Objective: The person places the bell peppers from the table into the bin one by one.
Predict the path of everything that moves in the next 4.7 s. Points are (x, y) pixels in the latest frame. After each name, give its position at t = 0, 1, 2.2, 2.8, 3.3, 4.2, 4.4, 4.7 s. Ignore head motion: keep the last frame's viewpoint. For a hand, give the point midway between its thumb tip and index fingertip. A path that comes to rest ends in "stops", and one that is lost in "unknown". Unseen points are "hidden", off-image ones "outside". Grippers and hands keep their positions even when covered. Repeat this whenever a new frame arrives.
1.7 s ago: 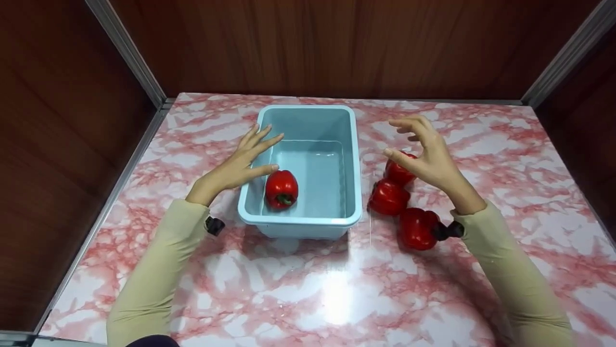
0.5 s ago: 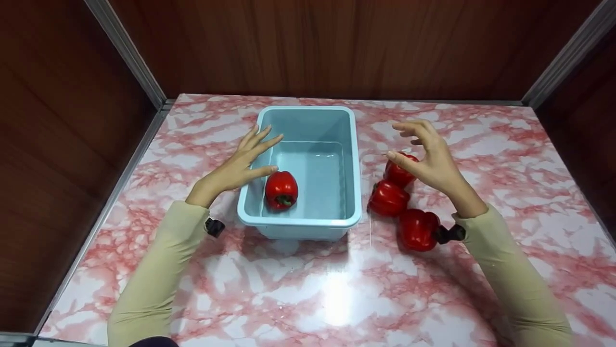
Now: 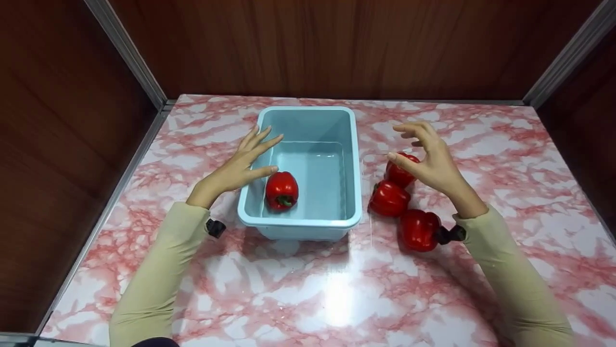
right hand: (396, 141) (400, 142) (405, 144) (406, 146) (406, 147) stops

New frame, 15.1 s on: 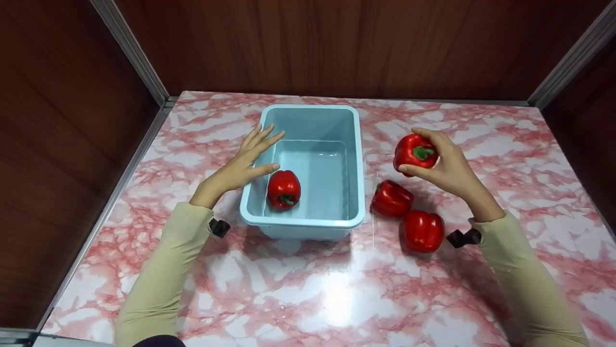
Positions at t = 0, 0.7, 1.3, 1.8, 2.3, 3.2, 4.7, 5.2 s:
red bell pepper: (416, 154) (414, 151) (411, 147) (409, 146) (407, 143) (396, 137) (374, 131) (370, 130)
right hand: (411, 146) (410, 143) (406, 140) (403, 139) (400, 137) (390, 130) (367, 125) (362, 125)

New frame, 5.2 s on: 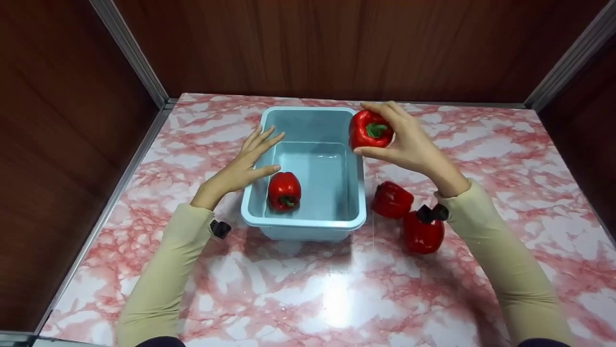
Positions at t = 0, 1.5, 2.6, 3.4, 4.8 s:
red bell pepper: (371, 131) (358, 127) (330, 164) stops
right hand: (362, 126) (348, 123) (347, 117) (360, 120) (374, 124)

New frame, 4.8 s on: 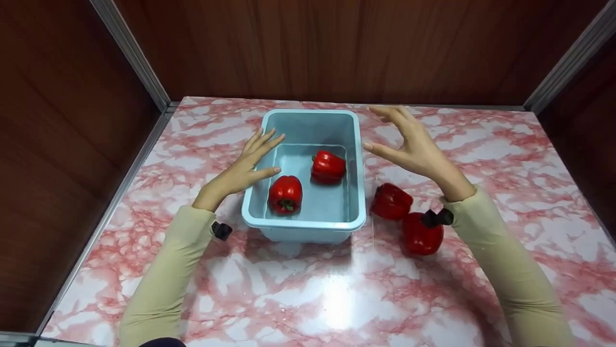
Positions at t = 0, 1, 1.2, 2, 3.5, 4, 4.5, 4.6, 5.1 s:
right hand: (372, 127) (376, 133) (377, 134) (384, 139) (389, 149) (388, 155) (389, 161) stops

